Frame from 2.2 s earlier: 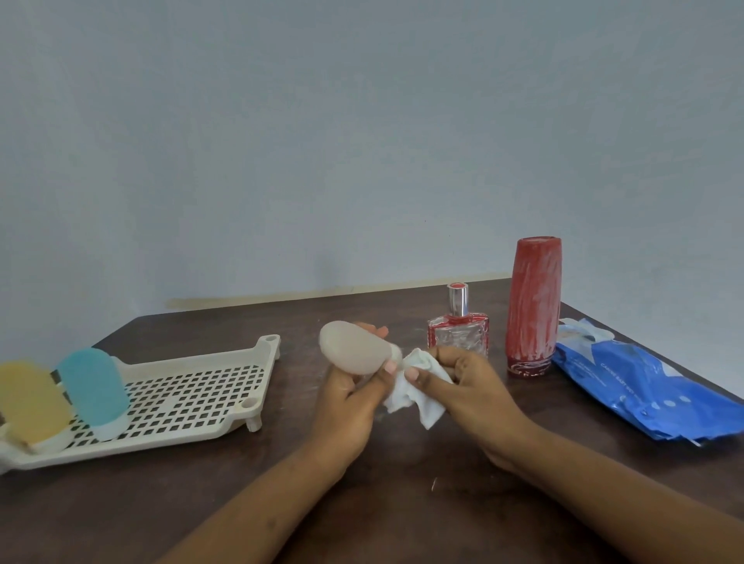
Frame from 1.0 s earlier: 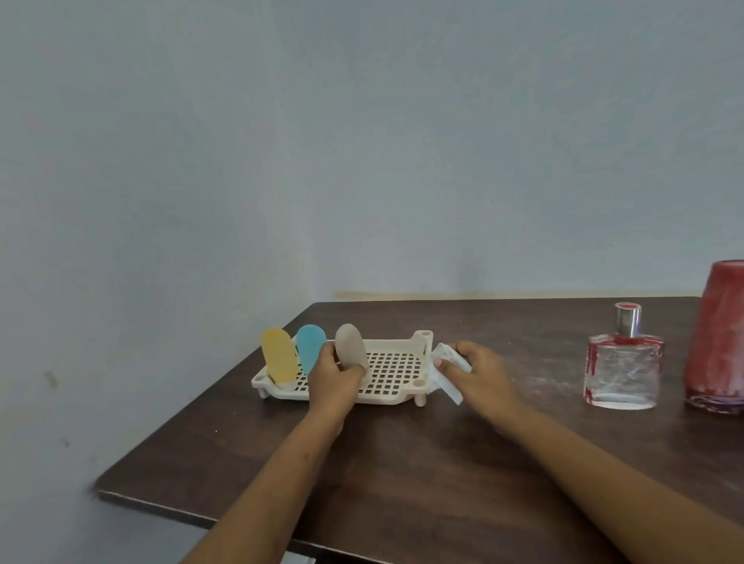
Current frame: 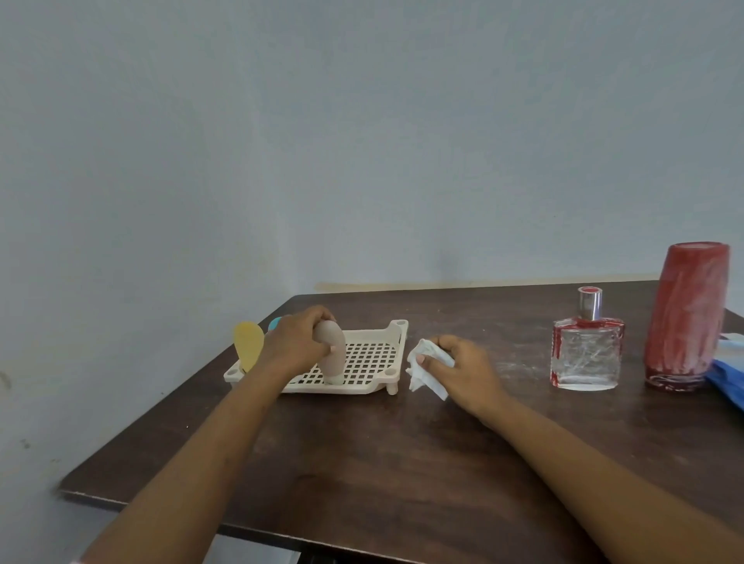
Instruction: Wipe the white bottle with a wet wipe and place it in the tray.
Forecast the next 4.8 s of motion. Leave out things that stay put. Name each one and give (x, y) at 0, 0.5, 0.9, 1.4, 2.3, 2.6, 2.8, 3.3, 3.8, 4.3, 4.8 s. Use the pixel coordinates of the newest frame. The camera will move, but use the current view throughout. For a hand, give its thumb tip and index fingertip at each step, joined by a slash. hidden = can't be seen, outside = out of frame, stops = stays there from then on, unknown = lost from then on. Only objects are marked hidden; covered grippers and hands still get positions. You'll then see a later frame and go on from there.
white squeeze bottle: (331, 350) (319, 347) (313, 349) (310, 348) (310, 348) (310, 349) (313, 349) (307, 352) stops
white wet wipe: (427, 367) (424, 365) (425, 366) (425, 368) (426, 369) (425, 369) (426, 368) (425, 371) (426, 370) (437, 372) (647, 363)
blue squeeze bottle: (276, 326) (276, 326) (276, 326) (276, 326) (277, 351) stops
left hand: (334, 341)/(334, 319) (318, 327)/(327, 318) (311, 331)/(319, 320) (274, 346)/(306, 308) (270, 347)/(286, 328) (302, 342)/(305, 319) (310, 336)/(312, 317) (298, 341)/(307, 323) (294, 349)/(306, 325) (375, 320)/(374, 293) (588, 304)/(576, 273)
right hand: (418, 351)/(419, 358) (417, 350)/(418, 355) (416, 352)/(420, 361) (416, 352)/(415, 355) (416, 354)/(417, 361) (416, 356)/(416, 362) (417, 355)/(416, 360) (416, 355)/(416, 362) (416, 356)/(415, 359) (433, 359)/(435, 366) (637, 353)/(644, 350)

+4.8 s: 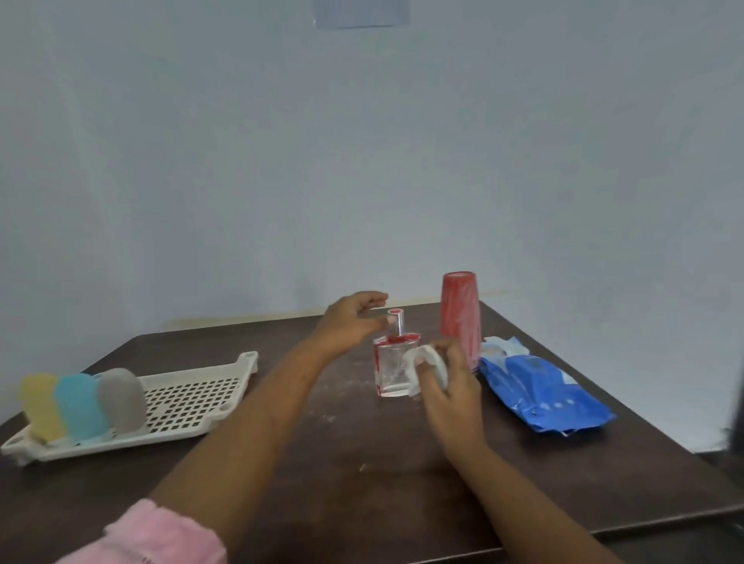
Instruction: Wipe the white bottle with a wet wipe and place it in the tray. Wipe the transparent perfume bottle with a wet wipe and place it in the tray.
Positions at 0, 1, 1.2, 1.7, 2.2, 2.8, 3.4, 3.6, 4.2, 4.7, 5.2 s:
white wet wipe: (423, 366) (409, 352) (370, 326) (317, 331) (322, 333) (327, 336) (320, 343) (336, 348) (335, 357) (328, 342) (346, 356)
transparent perfume bottle with red trim: (396, 362) (350, 378) (334, 392) (331, 394) (332, 392) (331, 396) (324, 398) (331, 397) (333, 392) (338, 391) (341, 388)
left hand: (394, 323)/(388, 298) (362, 341)/(341, 301) (341, 356)/(321, 314) (339, 364)/(340, 346) (341, 362)/(339, 340) (342, 364)/(335, 337) (303, 335)/(325, 327) (320, 347)/(328, 331) (324, 347)/(326, 315) (328, 351)/(335, 328) (322, 350)/(325, 318)
right hand: (418, 359)/(420, 356) (427, 328)/(414, 331) (359, 314)/(349, 314) (319, 329)/(308, 331) (320, 326)/(316, 335) (326, 335)/(315, 324) (321, 365)/(313, 359) (329, 357)/(323, 351) (328, 325)/(310, 341) (321, 350)/(314, 339) (337, 327)/(329, 313)

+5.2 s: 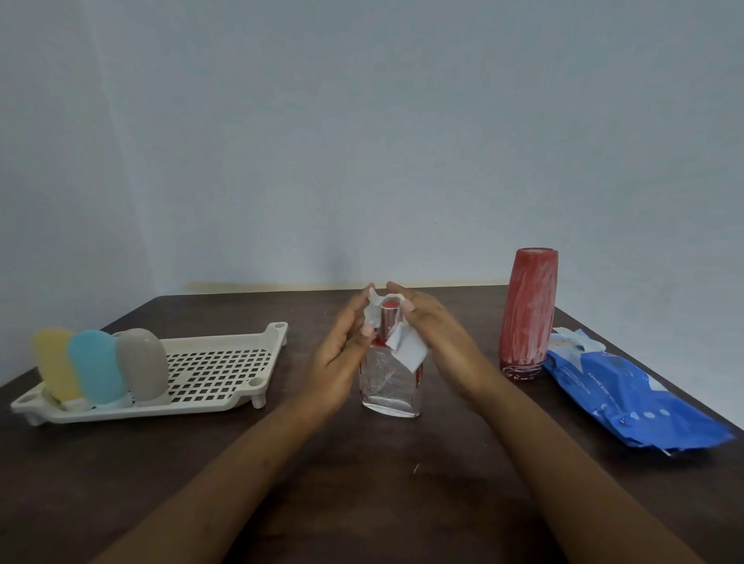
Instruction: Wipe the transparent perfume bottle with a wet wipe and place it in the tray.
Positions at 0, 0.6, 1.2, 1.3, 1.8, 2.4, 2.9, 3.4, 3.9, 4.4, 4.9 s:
white wet wipe: (401, 337) (388, 328) (389, 331) (390, 327) (428, 319) (367, 344) (419, 330) (386, 318) (389, 338) (392, 317) (395, 316)
transparent perfume bottle with red trim: (391, 373) (386, 374) (385, 379) (386, 378) (383, 371) (365, 376) (373, 371) stops
left hand: (371, 327)/(377, 291) (380, 337)/(371, 301) (389, 338)/(384, 305) (391, 340)/(388, 303) (375, 329)/(384, 301) (353, 314)/(372, 301) (352, 311)/(376, 297) (353, 286)/(402, 288) (361, 287)/(411, 300) (358, 286)/(399, 284) (364, 289)/(400, 285)
right hand: (394, 301)/(381, 285) (390, 329)/(392, 291) (388, 318)/(394, 313) (391, 313)/(394, 306) (448, 300)/(448, 299) (363, 344)/(357, 330) (403, 320)/(399, 314) (378, 323)/(378, 314) (386, 339)/(379, 336) (395, 308)/(380, 295) (387, 310)/(377, 324)

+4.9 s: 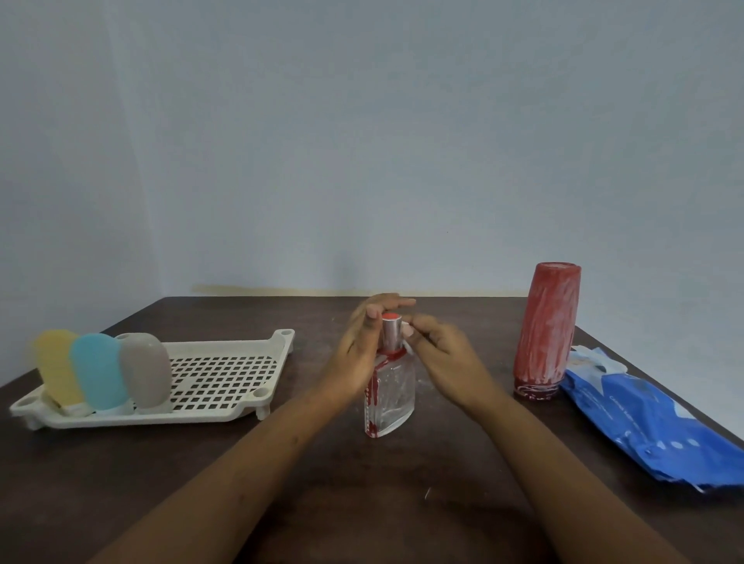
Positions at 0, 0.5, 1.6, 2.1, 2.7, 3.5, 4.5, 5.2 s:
white wet wipe: (408, 329) (412, 336) (417, 383) (417, 397) (415, 409) (415, 399) (386, 424) (394, 417)
transparent perfume bottle with red trim: (391, 387) (392, 385) (380, 384) (371, 382) (364, 379) stops
left hand: (379, 302)/(414, 297) (392, 300)/(419, 311) (348, 302)/(374, 313) (329, 302)/(352, 314) (316, 305)/(339, 320) (309, 309)/(332, 320) (323, 334)/(337, 348) (322, 332)/(333, 347)
right hand: (400, 323)/(388, 336) (418, 332)/(397, 324) (418, 359)/(405, 358) (421, 376)/(408, 378) (419, 400)/(417, 409) (425, 386)/(427, 385) (384, 408)/(395, 395) (390, 404)/(406, 380)

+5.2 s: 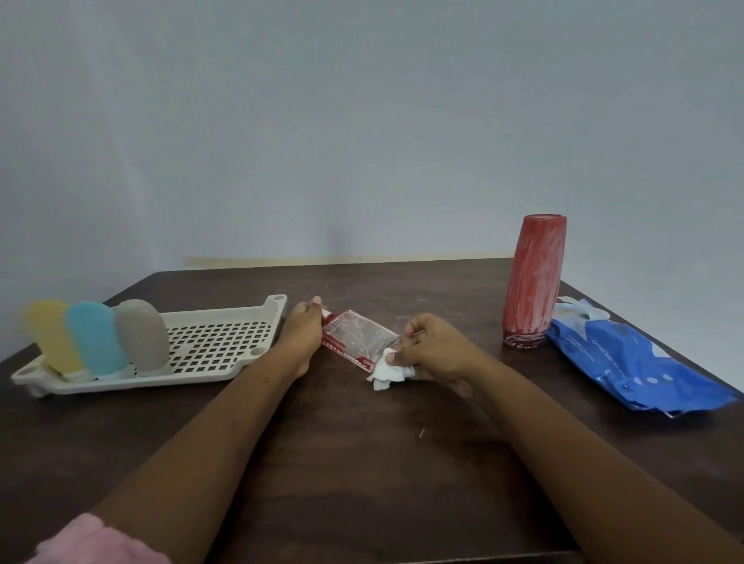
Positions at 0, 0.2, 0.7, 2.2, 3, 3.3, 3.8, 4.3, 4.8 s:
white wet wipe: (389, 370) (405, 349) (406, 354) (386, 290) (383, 348) (387, 380) (380, 371) (378, 363) (389, 365)
transparent perfume bottle with red trim: (357, 338) (358, 337) (378, 333) (374, 346) (364, 347) (360, 339) (356, 333) (344, 322) (345, 333)
left hand: (315, 295)/(327, 310) (317, 296)/(329, 311) (386, 270)/(379, 276) (347, 261)/(377, 234) (380, 274)/(387, 268) (367, 270)/(375, 266) (350, 264)/(360, 264) (314, 259)/(326, 257) (310, 267)/(330, 268)
right hand: (385, 358)/(400, 336) (405, 335)/(421, 323) (402, 344)/(410, 330) (391, 290)/(382, 275) (384, 365)/(375, 356) (383, 374)/(374, 371) (374, 371)/(362, 361) (377, 361)/(365, 351) (391, 356)/(382, 353)

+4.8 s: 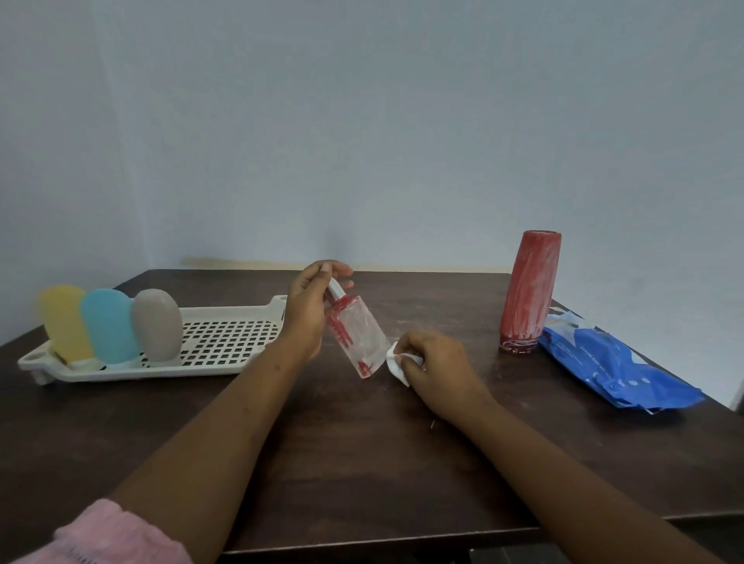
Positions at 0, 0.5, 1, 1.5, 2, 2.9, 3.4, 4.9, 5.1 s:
white wet wipe: (399, 363) (431, 329) (376, 299) (382, 312) (382, 313) (366, 312) (364, 310) hidden (353, 326)
transparent perfume bottle with red trim: (356, 331) (361, 336) (361, 336) (368, 341) (368, 341) (366, 342) (367, 343) (357, 350) (357, 348)
left hand: (325, 268)/(345, 269) (330, 267)/(343, 267) (327, 271)/(344, 269) (337, 272)/(355, 270) (335, 272)/(355, 269) (337, 270)/(357, 272) (341, 268)/(363, 270) (333, 271)/(351, 269) (333, 269)/(351, 268)
right hand: (401, 353)/(392, 352) (443, 314)/(436, 314) (384, 290)/(372, 287) (383, 304)/(374, 292) (386, 305)/(373, 297) (378, 312)/(361, 307) (378, 310)/(359, 302) (360, 331)/(346, 335) (362, 324)/(345, 322)

